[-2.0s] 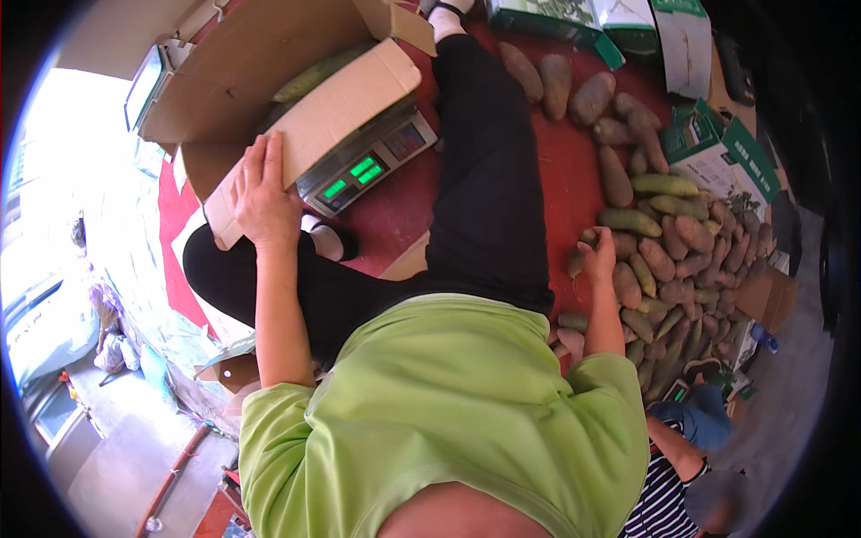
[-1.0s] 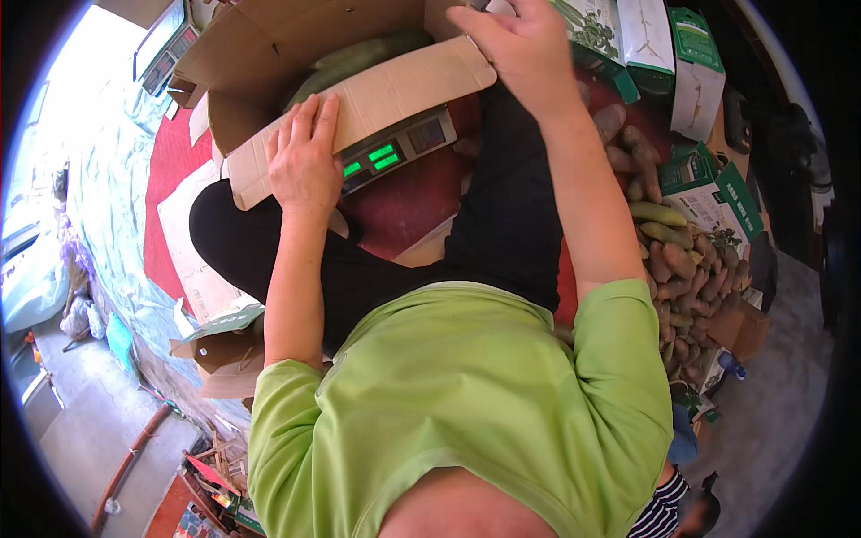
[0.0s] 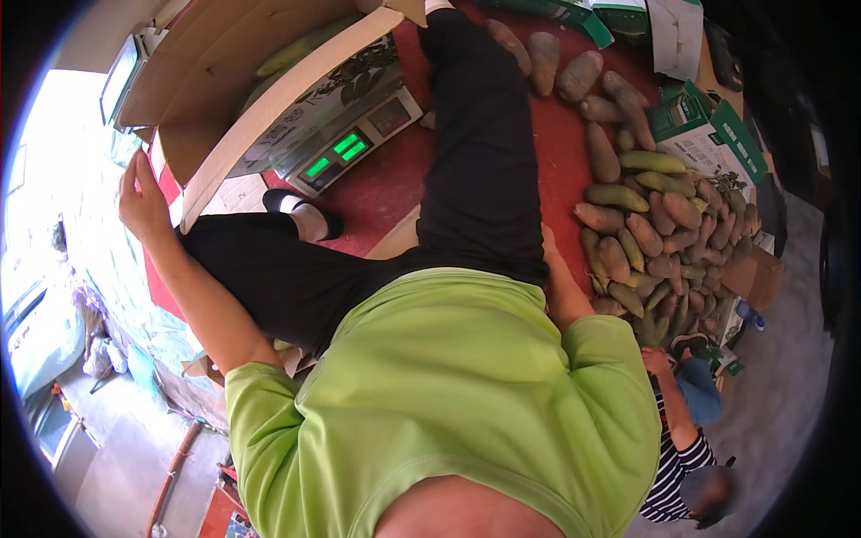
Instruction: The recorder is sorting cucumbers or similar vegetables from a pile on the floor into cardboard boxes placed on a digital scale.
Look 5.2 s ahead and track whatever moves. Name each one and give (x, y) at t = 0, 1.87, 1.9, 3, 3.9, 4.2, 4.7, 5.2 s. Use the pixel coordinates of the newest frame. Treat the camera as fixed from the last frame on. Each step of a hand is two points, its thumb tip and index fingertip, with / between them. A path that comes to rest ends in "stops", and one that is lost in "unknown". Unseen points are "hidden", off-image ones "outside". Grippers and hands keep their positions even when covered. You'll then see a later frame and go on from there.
open cardboard box with brown flaps: (276, 87) (276, 87) (268, 79) (183, 163) (212, 291) (180, 290) (159, 290) (159, 290)
left hand: (139, 156)/(136, 149) (165, 163)/(150, 167) (167, 158)/(149, 162) (149, 235)/(149, 236) (163, 316)/(168, 323) (165, 268)/(165, 276) (304, 132)/(307, 97) (304, 132)/(306, 108)
right hand: (520, 229)/(521, 224) outside outside (220, 35)/(248, 26) (244, 149)/(252, 149) (331, 99)/(336, 100) (372, 19)/(368, 20) (563, 66)/(563, 64)

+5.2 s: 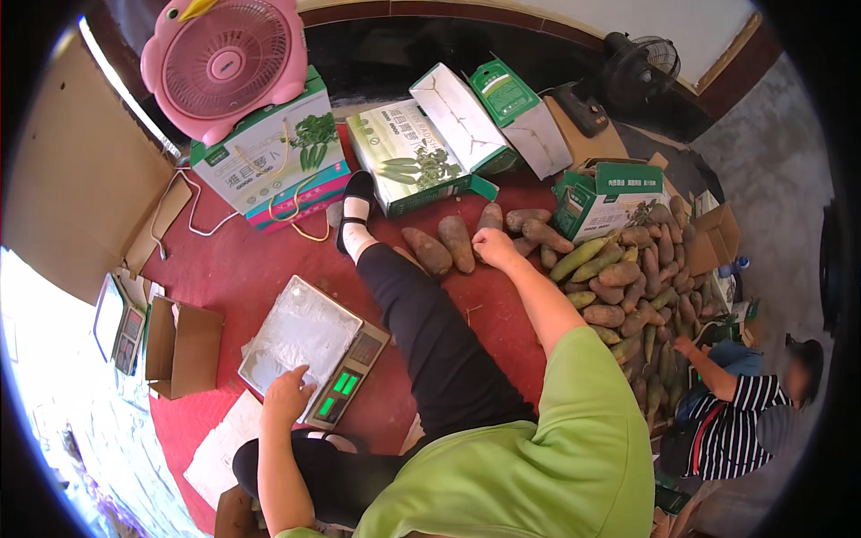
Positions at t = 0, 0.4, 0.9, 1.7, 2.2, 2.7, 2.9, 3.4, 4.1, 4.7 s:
green and white carton with green taped flaps: (521, 116) (521, 116) (513, 106) (531, 119) (519, 109) (523, 120) (534, 132) (538, 160) (547, 166) (485, 144)
left hand: (313, 387)/(305, 367) (311, 388)/(304, 372) (310, 392)/(302, 378) (310, 382)/(304, 364) (307, 387)/(302, 371) (310, 385)/(306, 369) (312, 381)/(308, 366) (310, 382)/(306, 365) (308, 389)/(302, 370) (297, 396)/(288, 378)
right hand: (474, 245)/(474, 242) (502, 184)/(503, 175) (516, 125)/(513, 108) (538, 244)/(547, 217) (522, 131)/(528, 109) (538, 158)/(547, 137) (540, 189)/(550, 167) (504, 217)/(516, 199) (543, 141)/(543, 146) (553, 136)/(531, 106)

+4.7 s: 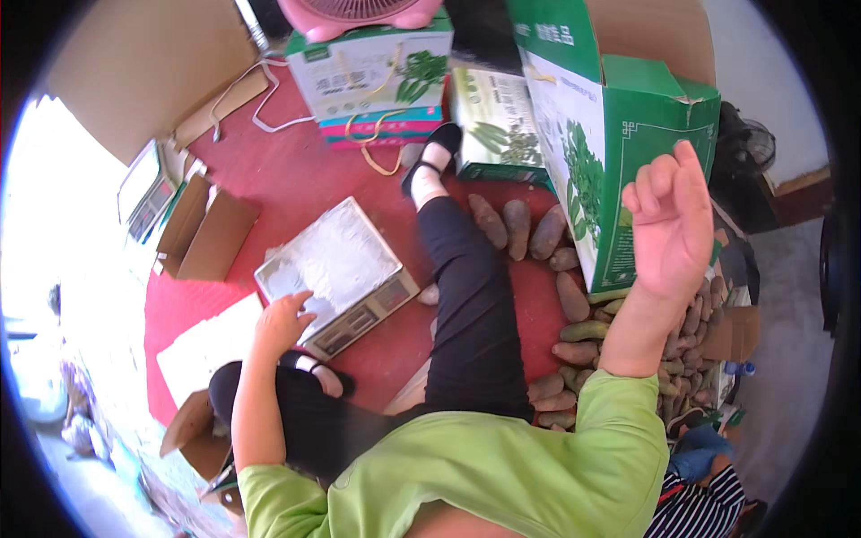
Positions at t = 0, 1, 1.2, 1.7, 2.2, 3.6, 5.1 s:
green and white carton with green taped flaps: (612, 148) (314, 239) (330, 243) (330, 250) (302, 269) (323, 267) (302, 264)
plump pale green radish: hidden hidden hidden hidden hidden (585, 395) (316, 253)
left hand: (311, 317)/(309, 296) (313, 355)/(313, 328) (301, 340)/(300, 313) (286, 310)/(283, 281) (269, 324)/(269, 319) (262, 323)/(267, 305) (280, 335)/(288, 312)
right hand: (689, 172)/(680, 138) (434, 195)/(424, 181) (462, 210)/(448, 189) (465, 250)/(437, 222) (479, 258)/(460, 233) (598, 380)/(602, 368) (342, 242)/(338, 206)

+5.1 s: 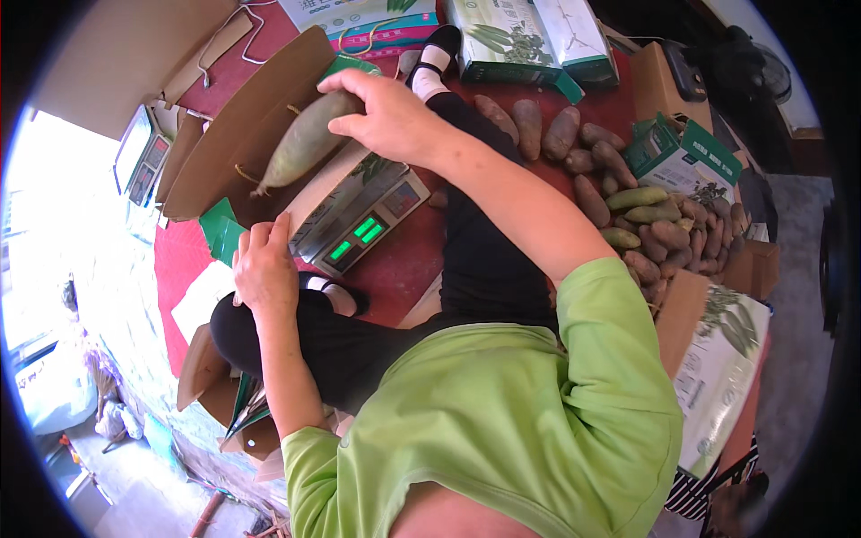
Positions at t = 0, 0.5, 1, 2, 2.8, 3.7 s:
green and white carton with green taped flaps: (296, 161) (304, 153) (312, 154) (315, 157) (309, 153) (290, 163)
tapered green radish: hidden hidden (548, 306) (548, 306) (557, 273) (314, 101)
left hand: (277, 240)/(283, 214) (273, 242)/(279, 217) (265, 239)/(272, 211) (261, 233)/(264, 211) (264, 243)/(272, 211) (276, 235)/(280, 211)
right hand: (333, 121)/(327, 87) (496, 108)/(488, 98) (557, 201)/(552, 216) (551, 284)/(569, 270) (552, 257)/(571, 245) (322, 89)/(330, 22)

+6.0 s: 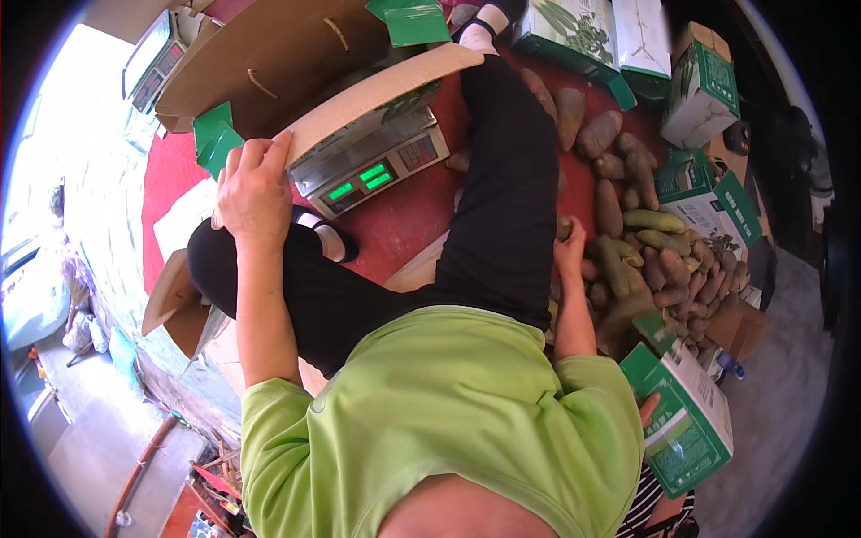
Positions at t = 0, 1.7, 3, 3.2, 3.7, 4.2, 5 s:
green and white carton with green taped flaps: (323, 94) (325, 82) (328, 89) (324, 90) (324, 89) (326, 85) (331, 66)
long green radish: hidden (537, 248) (568, 248) (603, 200) (539, 33) (326, 85) hidden
right hand: (549, 234)/(568, 216) (559, 246)/(570, 239) (568, 253)/(567, 255) (612, 223)/(611, 220) (538, 43)/(534, 17) (524, 80)/(529, 62) (595, 245)/(599, 233)

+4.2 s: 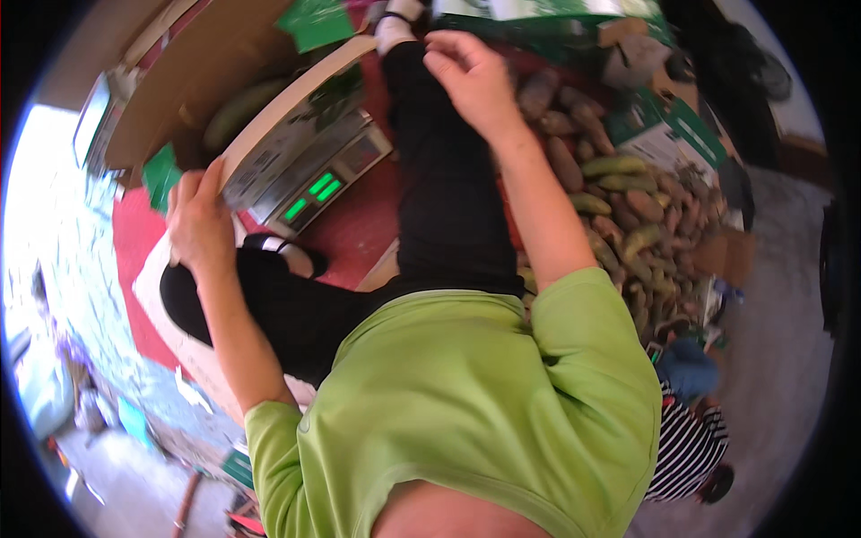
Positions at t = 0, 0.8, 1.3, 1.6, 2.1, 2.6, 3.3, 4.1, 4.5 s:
green and white carton with green taped flaps: (249, 114) (249, 96) (238, 100) (242, 98) (252, 104) (249, 108) (247, 115) (240, 105) (240, 105)
green and white radish carton: hidden hidden (694, 342) (694, 342) (694, 342) (694, 342) (694, 342) (694, 342) outside
green radish with thin root: hidden hidden hidden (560, 162) (487, 36) (227, 24) (275, 81) stops
left hand: (209, 197)/(218, 158) (208, 194)/(213, 161) (214, 198)/(219, 162) (216, 192)/(220, 161) (221, 187)/(225, 158) (218, 192)/(222, 168) (214, 191)/(220, 157) (372, 129)/(373, 97) (383, 96)/(380, 76)
right hand: (429, 58)/(430, 40) (547, 201)/(548, 188) (564, 175)/(560, 171) (576, 127)/(570, 120) outside unknown

